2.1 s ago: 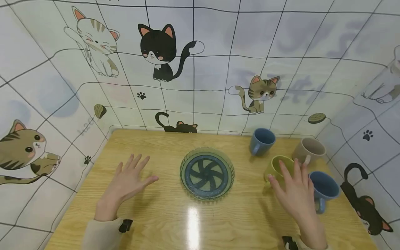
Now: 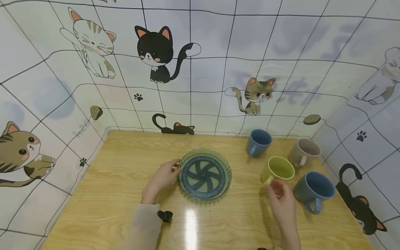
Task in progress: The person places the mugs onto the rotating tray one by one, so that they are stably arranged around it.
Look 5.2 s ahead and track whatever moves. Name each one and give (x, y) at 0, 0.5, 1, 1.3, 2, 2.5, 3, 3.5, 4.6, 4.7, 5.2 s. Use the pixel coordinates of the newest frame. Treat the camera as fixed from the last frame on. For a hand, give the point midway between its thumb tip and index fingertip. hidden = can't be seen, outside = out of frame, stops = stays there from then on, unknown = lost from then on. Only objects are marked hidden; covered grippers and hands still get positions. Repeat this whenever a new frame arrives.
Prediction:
yellow-green mug: (278, 172) (278, 171) (278, 171) (277, 171) (278, 173) (268, 167) (255, 161) (242, 156) (207, 153) (207, 154) (204, 151)
right hand: (273, 184) (271, 183) (267, 182) (268, 184) (277, 190) (272, 183) (262, 177) (249, 173) (226, 164) (226, 163) (222, 155)

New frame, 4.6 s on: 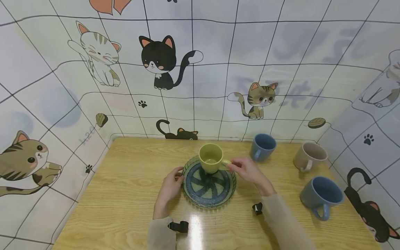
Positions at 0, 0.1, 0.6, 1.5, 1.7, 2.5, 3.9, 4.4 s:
yellow-green mug: (211, 158) (211, 158) (207, 156) (209, 156) (208, 155) (203, 156) stops
right hand: (230, 168) (230, 168) (226, 160) (224, 154) (223, 152) (236, 155) (355, 200) (338, 206)

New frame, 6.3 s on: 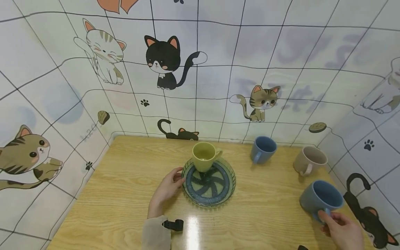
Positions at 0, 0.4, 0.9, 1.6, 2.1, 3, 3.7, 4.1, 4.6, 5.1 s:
blue mug: (321, 198) (317, 191) (303, 172) (253, 160) (232, 159) (226, 161) stops
right hand: (325, 214) (325, 207) (314, 191) (267, 174) (247, 170) (239, 171) (239, 171) (238, 171) stops

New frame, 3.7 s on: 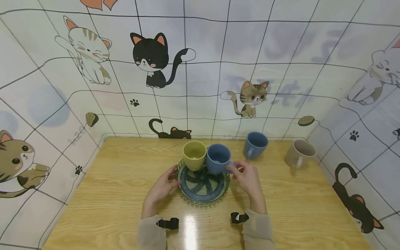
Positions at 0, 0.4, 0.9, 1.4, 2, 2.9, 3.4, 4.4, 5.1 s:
blue mug: (218, 159) (219, 159) (218, 159) (217, 159) (217, 160) (209, 160) stops
right hand: (232, 168) (231, 167) (229, 167) (230, 165) (236, 163) (268, 163) (256, 158) (256, 157) (263, 157)

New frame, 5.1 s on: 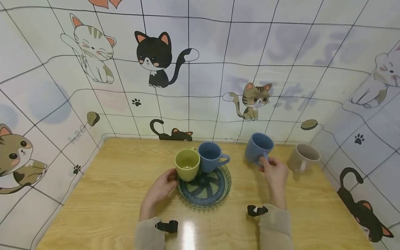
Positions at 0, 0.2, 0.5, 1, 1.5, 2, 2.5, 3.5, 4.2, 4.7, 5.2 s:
blue mug: (259, 149) (261, 150) (261, 154) (259, 156) (243, 156) (238, 156) (230, 160) (225, 164) (220, 165) stops
right hand: (265, 160) (267, 161) (268, 167) (266, 170) (253, 169) (247, 170) (241, 171) (236, 177) (232, 177) stops

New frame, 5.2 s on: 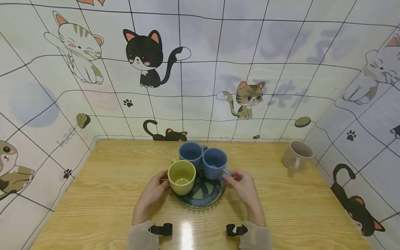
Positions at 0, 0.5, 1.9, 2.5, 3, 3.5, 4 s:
right hand: (226, 177) (225, 175) (283, 171) (292, 167) (298, 167) (293, 166) (294, 165)

